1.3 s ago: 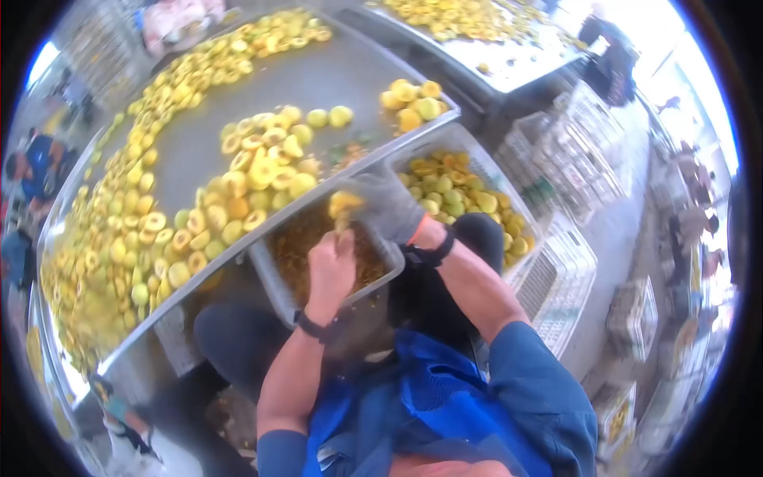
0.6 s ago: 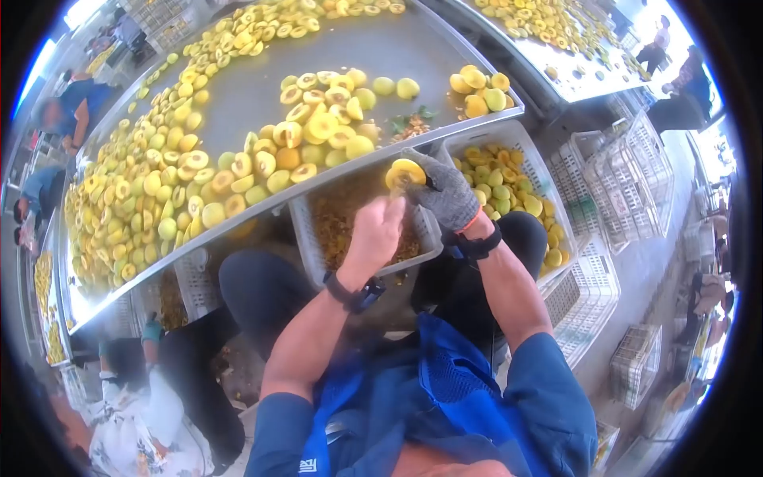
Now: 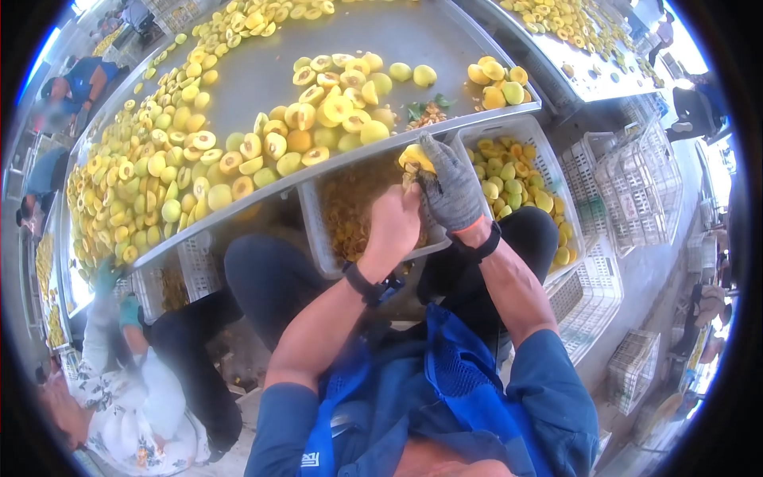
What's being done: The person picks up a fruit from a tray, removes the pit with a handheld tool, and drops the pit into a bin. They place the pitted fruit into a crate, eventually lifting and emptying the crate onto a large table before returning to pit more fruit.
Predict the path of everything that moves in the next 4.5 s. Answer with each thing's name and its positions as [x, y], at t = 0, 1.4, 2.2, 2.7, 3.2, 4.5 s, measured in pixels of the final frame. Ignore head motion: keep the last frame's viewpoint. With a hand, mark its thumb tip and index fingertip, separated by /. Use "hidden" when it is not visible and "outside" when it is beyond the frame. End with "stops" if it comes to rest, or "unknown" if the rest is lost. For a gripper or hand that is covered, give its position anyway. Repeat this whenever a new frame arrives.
wooden-handled pitting tool: [408, 180] [411, 189] [400, 198] [395, 226] [357, 194] [351, 183]
yellow peach half: [416, 159] [413, 175] [406, 183] [404, 197] [490, 151] hidden
yellow-green peach half: [399, 72] [399, 72] [399, 72] [399, 72] [399, 72] [385, 198]
left hand: [416, 187]/[412, 208] [409, 194]/[408, 216] [401, 201]/[396, 229] [393, 212]/[395, 243] [362, 198]/[347, 206] [358, 180]/[380, 193]
right hand: [423, 175]/[423, 139] [417, 184]/[411, 153] [413, 192]/[403, 165] [411, 208]/[395, 180] [493, 153]/[489, 138] [393, 198]/[371, 178]

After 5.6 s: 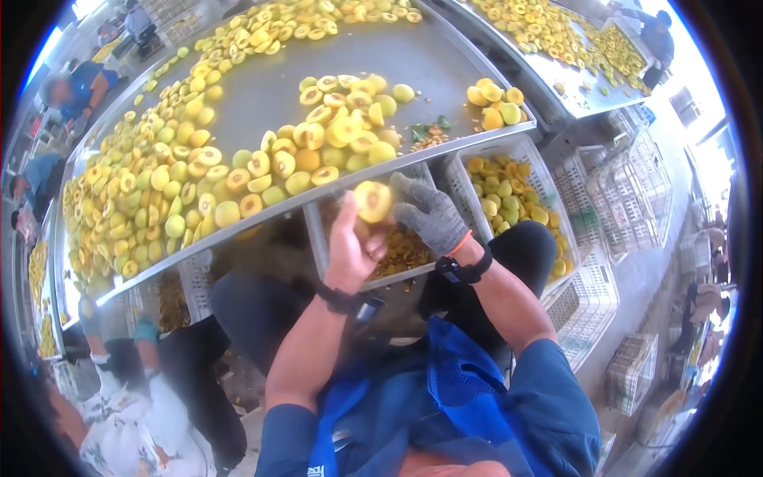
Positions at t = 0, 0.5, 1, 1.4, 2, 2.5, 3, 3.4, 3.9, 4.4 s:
wooden-handled pitting tool: [342, 200] [382, 204] [396, 214] [396, 207] [404, 218] [407, 222] [419, 227] [415, 244] [393, 234] [365, 217]
yellow-green peach half: [372, 202] [408, 195] [405, 197] [402, 194] [412, 202] [415, 205] [418, 209] [417, 215] [418, 200] hidden
left hand: [346, 193]/[378, 202] [382, 214]/[387, 219] [401, 223]/[401, 238] [400, 218]/[401, 233] [408, 227]/[398, 238] [412, 227]/[401, 242] [422, 231]/[416, 256] [410, 235]/[414, 262] [384, 224]/[396, 250] [371, 220]/[354, 233]
right hand: [396, 208]/[395, 181] [411, 203]/[415, 176] [406, 209]/[417, 175] [403, 211]/[414, 174] [423, 205]/[423, 169] [424, 217]/[423, 181] [428, 219]/[419, 184] [427, 225]/[414, 199] [428, 206]/[414, 186] [496, 156]/[497, 136]

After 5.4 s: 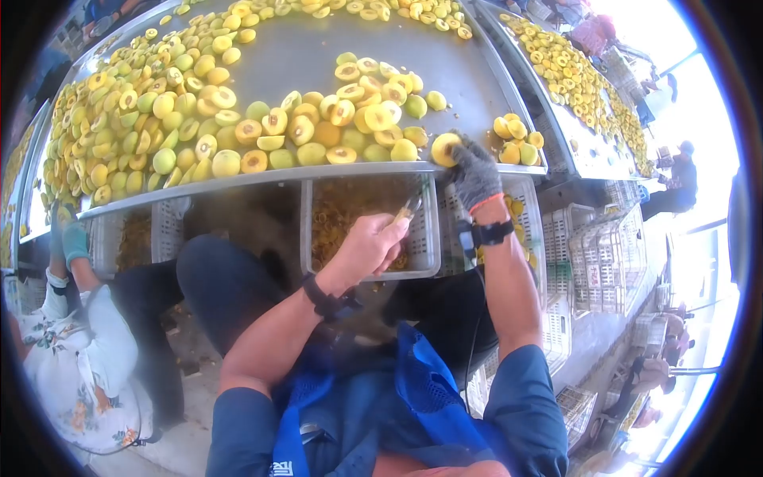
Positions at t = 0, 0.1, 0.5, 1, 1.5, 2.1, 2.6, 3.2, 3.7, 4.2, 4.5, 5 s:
wooden-handled pitting tool: [407, 211] [412, 210] [408, 204] [410, 209] [423, 216] [424, 233] [419, 231] [419, 225] [417, 229] [416, 229] [416, 228] [420, 223]
yellow peach half: [447, 149] [433, 171] [417, 187] [417, 193] [425, 197] [431, 204] [425, 203] [420, 201] stops
left hand: [406, 223]/[401, 243] [411, 218]/[411, 240] [411, 212]/[409, 236] [413, 216]/[417, 241] [421, 220]/[423, 246] [423, 222]/[423, 255] [418, 221]/[417, 256] [418, 221]/[413, 251] [415, 221]/[416, 251] [414, 225]/[415, 252] [417, 230]/[414, 254] [419, 223]/[417, 249]
right hand: [452, 149]/[449, 135] [439, 171]/[437, 158] [420, 198]/[427, 174] [415, 207]/[429, 177] [428, 206]/[440, 178] [435, 210]/[437, 182] [427, 213]/[429, 186] [425, 206]/[425, 186] [425, 204]/[424, 183] [423, 210]/[421, 187] [427, 213]/[426, 188] [424, 211]/[433, 184]

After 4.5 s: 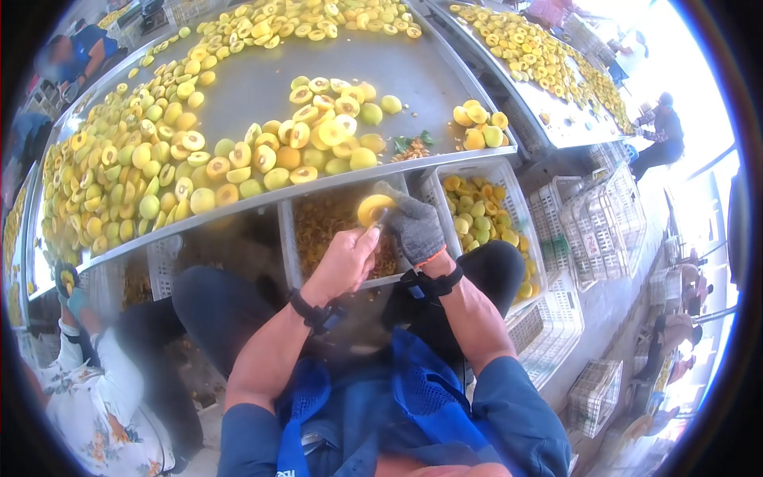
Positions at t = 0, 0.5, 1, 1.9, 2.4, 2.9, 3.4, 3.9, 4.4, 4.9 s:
wooden-handled pitting tool: [374, 229] [378, 224] [371, 233] [376, 238] [351, 232] [359, 233] [349, 212] [373, 222] [370, 213] [372, 210]
yellow peach half: [376, 209] [374, 204] [375, 203] [379, 210] [449, 185] hidden hidden hidden hidden hidden
dull yellow peach half: [372, 144] [372, 144] [372, 144] [372, 144] [372, 144] [375, 155] [378, 170] [384, 192] stops
left hand: [375, 231]/[377, 254] [376, 224]/[379, 249] [364, 222]/[376, 245] [372, 230]/[378, 256] [358, 241]/[339, 248] [366, 244]/[345, 247] [351, 220]/[343, 238] [379, 231]/[369, 243] [378, 220]/[367, 236] [376, 213]/[379, 241]
right hand: [385, 213]/[381, 190] [381, 212]/[386, 184] [383, 214]/[378, 191] [388, 215]/[383, 190] [452, 188]/[455, 165] [364, 143]/[379, 139] [379, 186]/[381, 140] [378, 207]/[377, 177] [388, 200]/[390, 170] [385, 202]/[394, 166]

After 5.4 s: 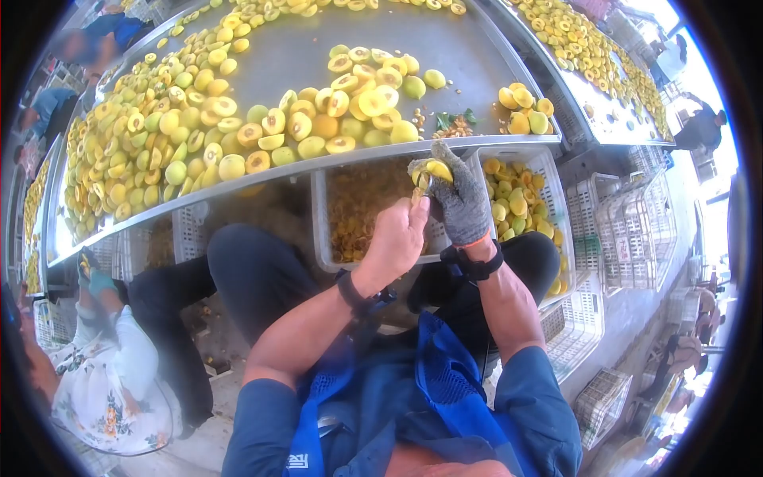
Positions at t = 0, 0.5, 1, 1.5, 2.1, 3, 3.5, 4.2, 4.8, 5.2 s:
wooden-handled pitting tool: [418, 193] [425, 198] [433, 221] [438, 243] [391, 208] [385, 194] [414, 204] [423, 204] [424, 216] [440, 224]
dull yellow peach half: [432, 172] [432, 175] [437, 187] [445, 211] [493, 173] hidden hidden hidden hidden hidden
yellow peach half: [404, 132] [404, 132] [404, 132] [404, 132] [404, 132] [428, 130] [427, 192] [432, 190] [427, 194] [428, 203]
left hand: [428, 196]/[420, 218] [428, 199]/[426, 229] [432, 207]/[432, 240] [437, 227]/[432, 261] [395, 216]/[376, 223] [391, 202]/[379, 213] [419, 210]/[404, 228] [428, 212]/[413, 224] [432, 220]/[419, 235] [443, 221]/[437, 252]
right hand: [435, 179]/[442, 141] [431, 187]/[439, 145] [437, 198]/[436, 155] [449, 228]/[430, 199] [487, 176]/[488, 159] [436, 124]/[421, 105] [425, 187]/[415, 165] [430, 185]/[425, 165] [431, 191]/[424, 173] [430, 201]/[422, 175]

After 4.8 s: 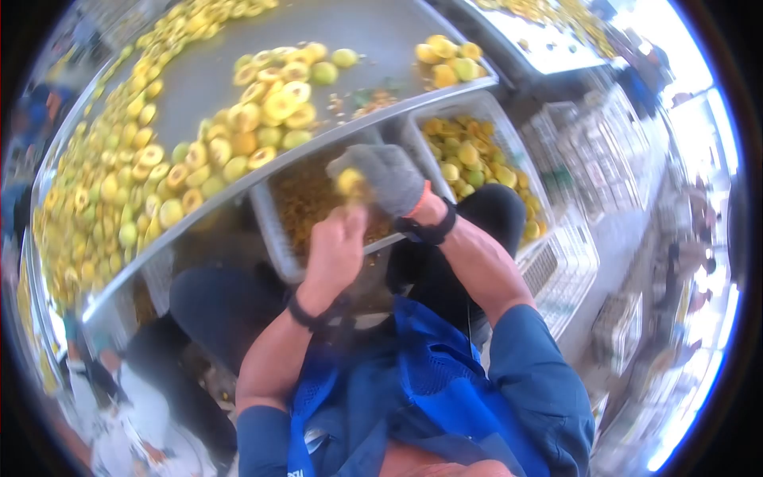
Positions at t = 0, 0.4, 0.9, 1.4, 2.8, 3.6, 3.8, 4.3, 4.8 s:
wooden-handled pitting tool: [353, 206] [370, 212] [352, 210] [354, 207] [318, 209] [285, 180] [302, 180] [326, 182] [327, 192]
yellow peach half: hidden hidden hidden hidden hidden [293, 153] [305, 153] [330, 156] [334, 166]
left hand: [360, 210]/[355, 227] [370, 208]/[376, 241] [346, 196]/[353, 240] [349, 198]/[356, 241] [322, 223]/[308, 226] [291, 187]/[291, 205] [309, 189]/[306, 206] [333, 188]/[333, 215] [328, 195]/[334, 227]
right hand: [349, 180]/[338, 164] [358, 188]/[341, 164] [362, 177]/[350, 136] [361, 179]/[344, 140] [345, 118]/[343, 90] [297, 159]/[291, 140] [312, 164]/[309, 138] [334, 163]/[325, 134] [340, 171]/[328, 150]

